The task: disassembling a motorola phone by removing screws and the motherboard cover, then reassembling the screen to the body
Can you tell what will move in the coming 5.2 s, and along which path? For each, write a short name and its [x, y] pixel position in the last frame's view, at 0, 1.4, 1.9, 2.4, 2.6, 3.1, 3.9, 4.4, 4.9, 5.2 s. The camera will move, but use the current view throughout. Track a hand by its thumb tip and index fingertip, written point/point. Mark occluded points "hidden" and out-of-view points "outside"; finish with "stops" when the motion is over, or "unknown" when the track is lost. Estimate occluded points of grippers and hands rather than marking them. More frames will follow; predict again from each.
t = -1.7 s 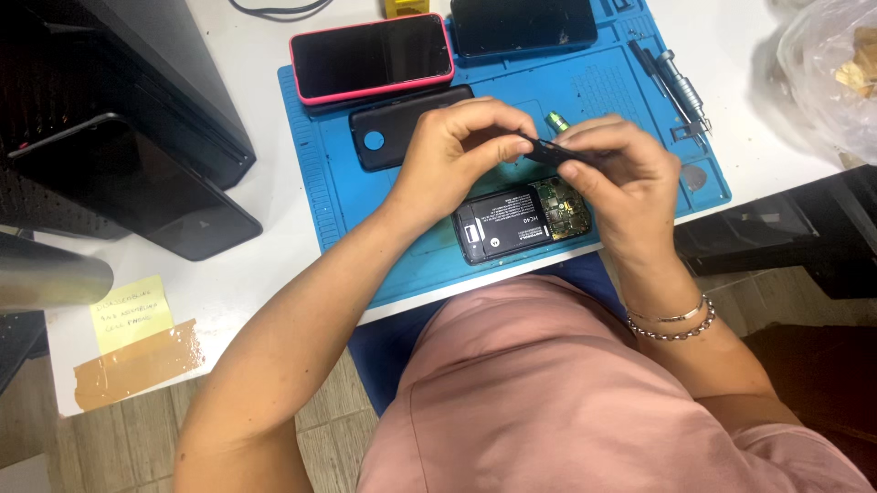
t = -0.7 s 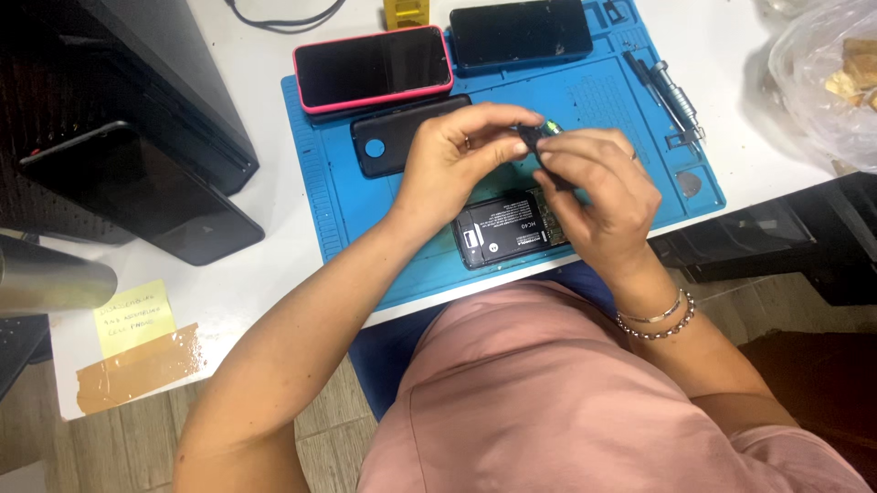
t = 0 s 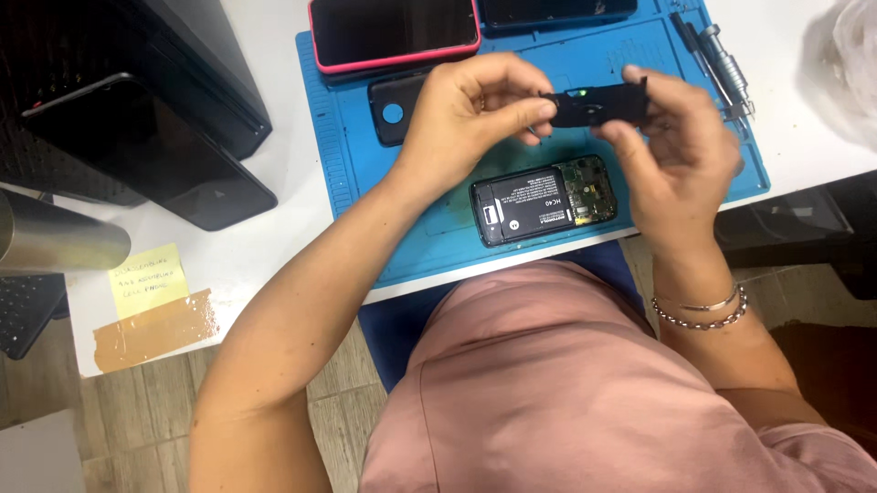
black plastic motherboard cover: [596, 105] [580, 146] [587, 165] [598, 187] [596, 185] [594, 190] stops
green precision screwdriver: [622, 94] [622, 94] [622, 94] [622, 94] [622, 94] [622, 94] [622, 94] [622, 94] [749, 48] outside
left hand: [556, 109]/[551, 104] [563, 150]/[565, 135] [570, 165]/[576, 151] [555, 146]/[561, 130] [554, 150]/[560, 139] [555, 181]/[562, 174] [587, 222]/[571, 170] [579, 228]/[567, 180] [573, 229]/[588, 161] [591, 227]/[572, 148]
right hand: [606, 119]/[637, 77] [595, 147]/[635, 73] [584, 203]/[590, 139] [604, 231]/[592, 162] [602, 230]/[589, 166] [599, 223]/[581, 169] [615, 212]/[587, 150] [610, 126]/[629, 114] [614, 106]/[628, 86] [662, 78]/[740, 11]

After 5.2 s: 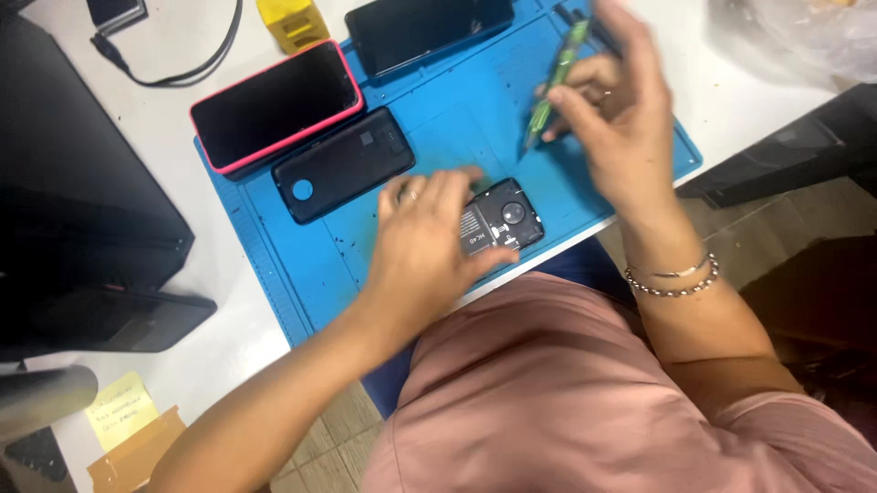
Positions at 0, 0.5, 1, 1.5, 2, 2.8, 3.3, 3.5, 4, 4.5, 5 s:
green precision screwdriver: [554, 86] [558, 81] [552, 88] [550, 88] [552, 88] [550, 89] [553, 87] [553, 87] [553, 92] [551, 93] [505, 128]
left hand: [521, 257]/[480, 182] [426, 157]/[432, 148] [449, 172]/[440, 170] [442, 161]/[435, 167] [450, 178]/[450, 177] [481, 191]/[475, 196] [480, 201]/[479, 193] [478, 205]/[477, 191] [481, 205]/[475, 201] [484, 198]/[469, 204] [485, 247]/[458, 202]
right hand: [547, 90]/[599, 8] [556, 87]/[605, 18] [551, 85]/[597, 21] [550, 87]/[598, 18] [552, 86]/[599, 21] [548, 88]/[594, 24] [549, 91]/[595, 24] [549, 90]/[593, 22] [545, 94]/[588, 21] [543, 95]/[585, 19] [497, 134]/[519, 57]

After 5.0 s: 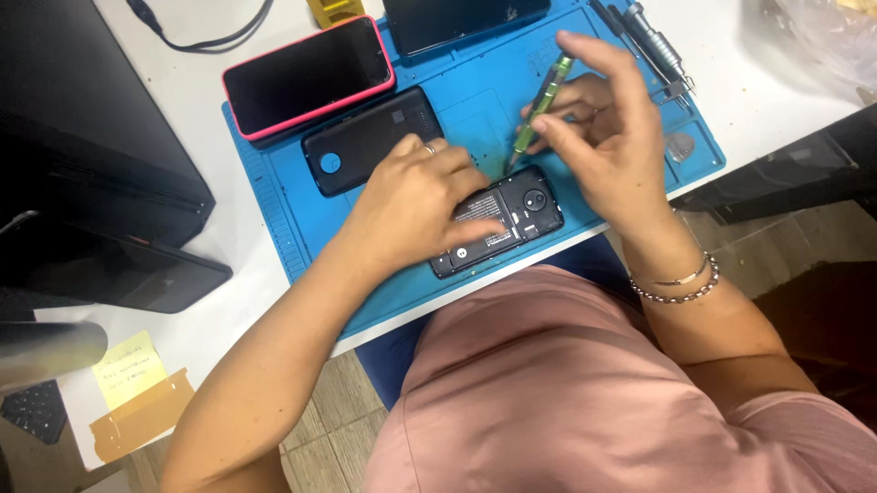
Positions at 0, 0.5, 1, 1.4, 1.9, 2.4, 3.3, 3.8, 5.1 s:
green precision screwdriver: [539, 112] [537, 122] [536, 123] [535, 125] [538, 122] [534, 123] [533, 124] [535, 121] [523, 133]
left hand: [503, 233]/[480, 187] [513, 256]/[473, 201] [514, 259]/[474, 196] [513, 260]/[476, 194] [507, 255]/[491, 188] [511, 244]/[490, 189] [511, 233]/[488, 192] [510, 232]/[489, 191] [493, 213]/[475, 198]
right hand: [530, 119]/[560, 42] [527, 129]/[559, 58] [527, 129]/[559, 62] [527, 132]/[556, 62] [529, 127]/[562, 56] [526, 129]/[557, 60] [527, 127]/[555, 63] [530, 126]/[559, 59] [513, 151]/[542, 80]

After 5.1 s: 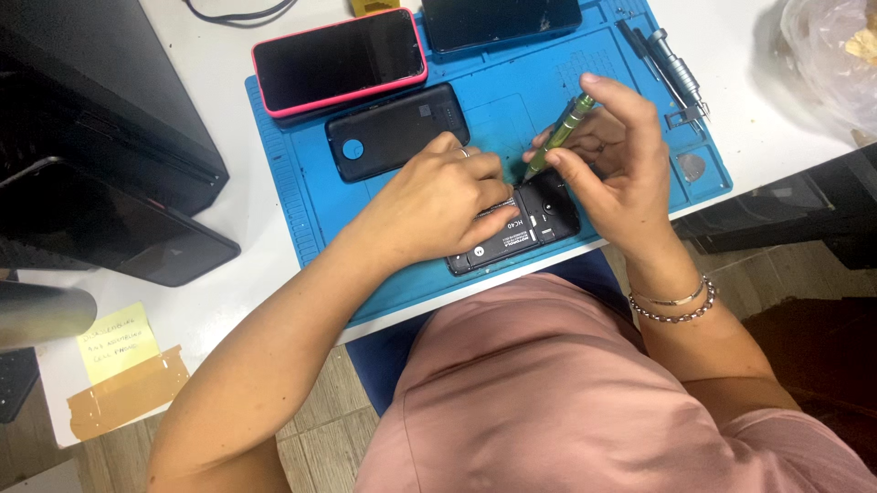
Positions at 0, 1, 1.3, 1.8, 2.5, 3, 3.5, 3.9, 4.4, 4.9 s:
right hand: [545, 154]/[585, 87] [531, 166]/[566, 96] [540, 160]/[561, 93] [532, 164]/[559, 96] [532, 164]/[556, 85] [540, 165]/[558, 89] [539, 162]/[558, 88] [541, 161]/[560, 84] stops

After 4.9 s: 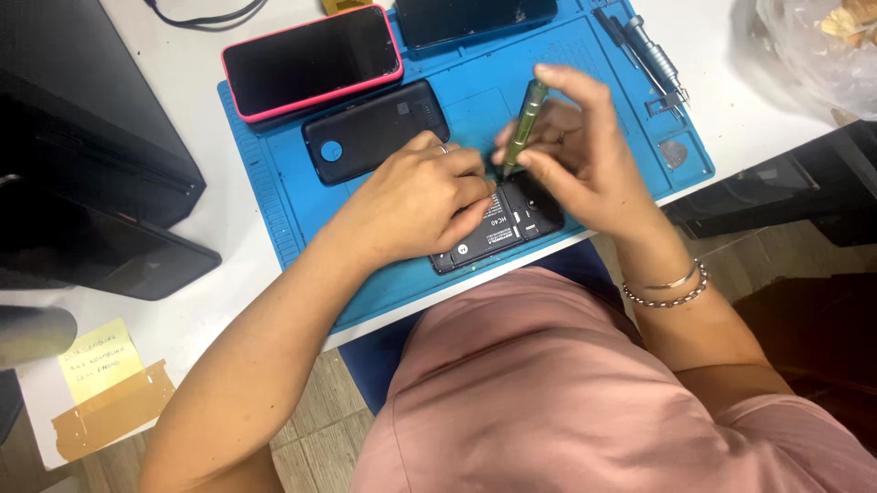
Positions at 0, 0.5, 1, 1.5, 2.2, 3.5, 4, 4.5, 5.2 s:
green precision screwdriver: [521, 131] [524, 128] [575, 90] [582, 89] [622, 87] [591, 104] [588, 105] [579, 122] [577, 118]
left hand: [488, 203]/[474, 200] [488, 201]/[483, 193] [464, 147]/[462, 143] [484, 134]/[471, 142] [534, 157]/[538, 159] [535, 173]/[535, 168] [536, 170]/[534, 168] [531, 170]/[530, 170] [535, 254]/[537, 213]
right hand: [519, 159]/[538, 77] [505, 159]/[542, 78] [536, 125]/[631, 33] [543, 124]/[640, 28] [591, 107]/[691, 25] [555, 135]/[631, 47] [553, 137]/[622, 51] [582, 135]/[608, 82] [566, 134]/[606, 74]

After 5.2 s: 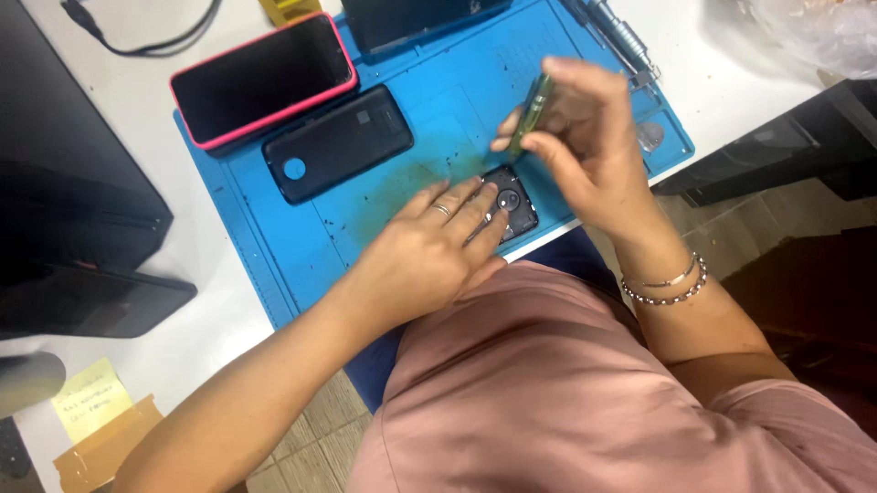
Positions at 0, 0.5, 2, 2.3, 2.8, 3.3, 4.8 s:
green precision screwdriver: [529, 118] [529, 112] [523, 112] [530, 104] [527, 110] [523, 108] [579, 75]
left hand: [507, 258]/[505, 215] [505, 254]/[502, 217] [506, 254]/[502, 214] [506, 255]/[501, 216] [507, 254]/[500, 215] [506, 253]/[499, 215] [447, 147]/[440, 154]
right hand: [522, 134]/[549, 71] [513, 132]/[548, 62] [512, 142]/[537, 62] [494, 147]/[551, 50] [496, 153]/[548, 60] [511, 144]/[542, 59] [545, 115]/[635, 8]

